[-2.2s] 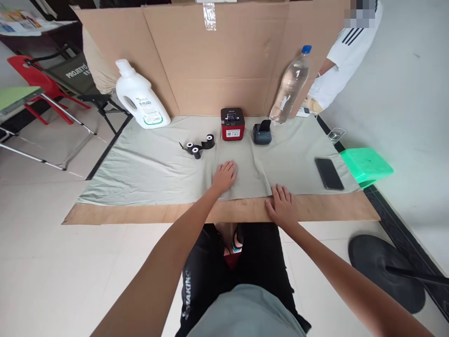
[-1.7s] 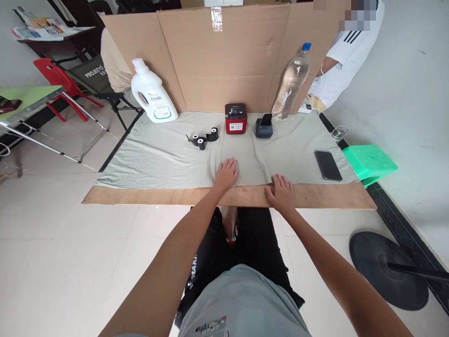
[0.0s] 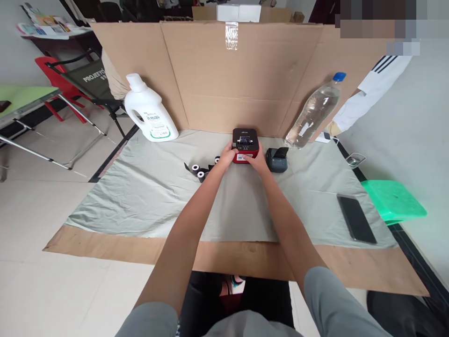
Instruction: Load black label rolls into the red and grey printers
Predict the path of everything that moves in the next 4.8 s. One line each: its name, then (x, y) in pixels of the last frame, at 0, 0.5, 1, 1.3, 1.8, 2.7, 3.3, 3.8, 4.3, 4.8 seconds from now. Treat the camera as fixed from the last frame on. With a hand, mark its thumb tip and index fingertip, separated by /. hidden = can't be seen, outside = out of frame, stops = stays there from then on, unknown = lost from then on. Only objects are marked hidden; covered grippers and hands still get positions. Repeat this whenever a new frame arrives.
red label printer: (245, 146) (250, 165) (253, 206) (249, 211) (249, 211) (250, 216) stops
left hand: (237, 151)/(234, 137) (237, 185)/(234, 161) (238, 236)/(233, 206) (235, 239)/(228, 210) (236, 239)/(230, 212) (232, 241)/(231, 218) (225, 231)/(233, 216) (223, 232)/(235, 217) (241, 210)/(242, 208) (238, 216)/(242, 209)
right hand: (241, 154)/(256, 139) (247, 181)/(266, 157) (249, 233)/(272, 205) (247, 235)/(269, 210) (245, 235)/(269, 209) (247, 236)/(269, 209) (250, 238)/(268, 211) (267, 219)/(256, 200) (254, 198)/(258, 204) (258, 203)/(266, 212)

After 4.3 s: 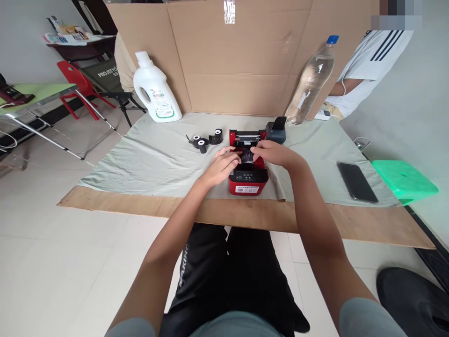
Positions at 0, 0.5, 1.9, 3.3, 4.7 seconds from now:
black label roll with crumpled tail: (246, 155) (246, 158) (248, 165) (221, 139) (198, 155)
left hand: (238, 160)/(241, 165) (235, 164)/(240, 168) (239, 178)/(245, 173) (215, 143)/(219, 142) (216, 135)/(221, 133)
right hand: (251, 150)/(255, 158) (254, 152)/(262, 159) (254, 162)/(251, 169) (221, 142)/(219, 140) (265, 94)/(267, 92)

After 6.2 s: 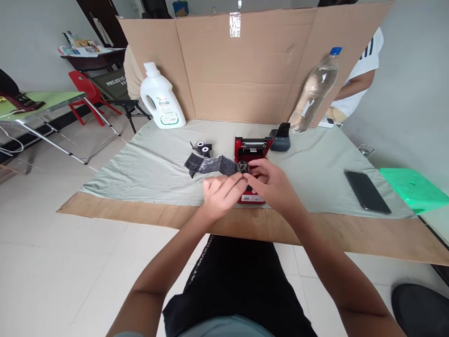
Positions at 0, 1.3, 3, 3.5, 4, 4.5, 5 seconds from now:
red label printer: (251, 171) (251, 171) (254, 140) (252, 129) stops
grey label printer: (280, 140) (280, 140) (280, 140) (284, 136) (278, 143) (262, 169) (262, 172)
left hand: (243, 182)/(246, 182) (248, 190)/(253, 187) unknown
right hand: (243, 177)/(247, 168) (253, 176)/(249, 177) (256, 154)/(263, 136) (263, 136)/(272, 124) (269, 153)/(292, 137) (252, 180)/(278, 155) (258, 171)/(276, 157)

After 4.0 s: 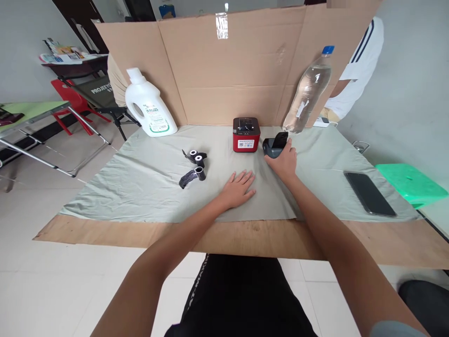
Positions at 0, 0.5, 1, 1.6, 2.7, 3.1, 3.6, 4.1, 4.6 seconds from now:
grey label printer: (274, 147) (260, 176) (259, 180) stops
left hand: (255, 190)/(255, 175) (245, 180)/(249, 171) (243, 185)/(248, 178) (242, 188)/(247, 177) (240, 184)/(245, 181) (242, 189)/(247, 182) (243, 188)/(250, 184) (245, 187)/(250, 187) (246, 188)/(250, 190)
right hand: (266, 158)/(288, 140) (250, 189)/(275, 161) (256, 180)/(274, 163) (256, 182)/(271, 163) (262, 180)/(274, 162) (262, 179)/(275, 161) (276, 172)/(277, 163) (274, 164)/(264, 159) (263, 174)/(260, 171)

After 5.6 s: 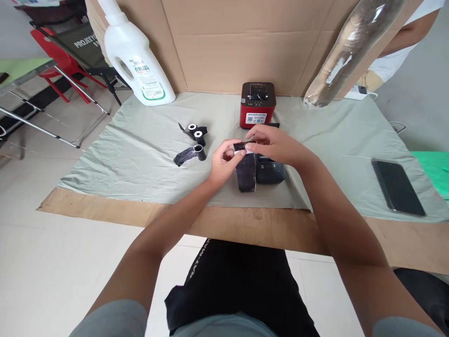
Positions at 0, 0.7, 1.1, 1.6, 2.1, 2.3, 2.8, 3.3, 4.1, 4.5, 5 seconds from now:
thin black label roll: (242, 148) (241, 139) (242, 141) (218, 121) (212, 125) stops
black label roll with white core: (199, 137) (199, 137) (199, 137) (199, 137) (197, 137) (205, 130) (270, 142) (267, 142) (269, 144) (269, 146) (268, 153)
left hand: (247, 151)/(242, 144) (241, 147)/(237, 137) (246, 150)/(237, 138) (247, 166)/(248, 166) unknown
right hand: (246, 150)/(247, 148) (242, 140)/(242, 135) (244, 138)/(242, 133) (215, 123)/(209, 116) (195, 135)/(201, 136) (206, 138)/(204, 134) (276, 155)/(277, 148) (274, 154)/(276, 147) (272, 157)/(278, 150) (271, 155)/(280, 154) (276, 148)/(274, 146)

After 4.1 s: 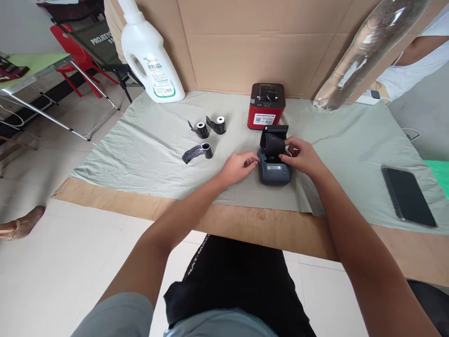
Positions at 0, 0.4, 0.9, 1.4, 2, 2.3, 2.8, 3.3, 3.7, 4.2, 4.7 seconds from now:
grey label printer: (274, 166) (274, 166) (275, 166) (276, 166) (277, 167) (277, 167) (277, 167) (275, 167) (275, 166) (291, 147) (301, 112)
black label roll with white core: (276, 145) (276, 147) (275, 154) (277, 155) hidden hidden hidden hidden hidden hidden hidden
left hand: (254, 163)/(258, 163) (255, 163)/(258, 161) (267, 163)/(268, 154) (275, 162)/(275, 164) (276, 169)/(280, 164) (272, 169)/(274, 169) (259, 160)/(268, 155) (253, 163)/(268, 156) (256, 165)/(263, 149) (260, 169)/(268, 151) (261, 168)/(266, 154)
right hand: (279, 158)/(285, 151) (278, 157)/(288, 156) (283, 150)/(282, 147) (281, 144)/(285, 127) (290, 142)/(277, 141) (277, 153)/(274, 144) (281, 156)/(275, 143) (280, 157)/(279, 144) (271, 171)/(291, 149) (277, 161)/(307, 137) (288, 124)/(311, 108)

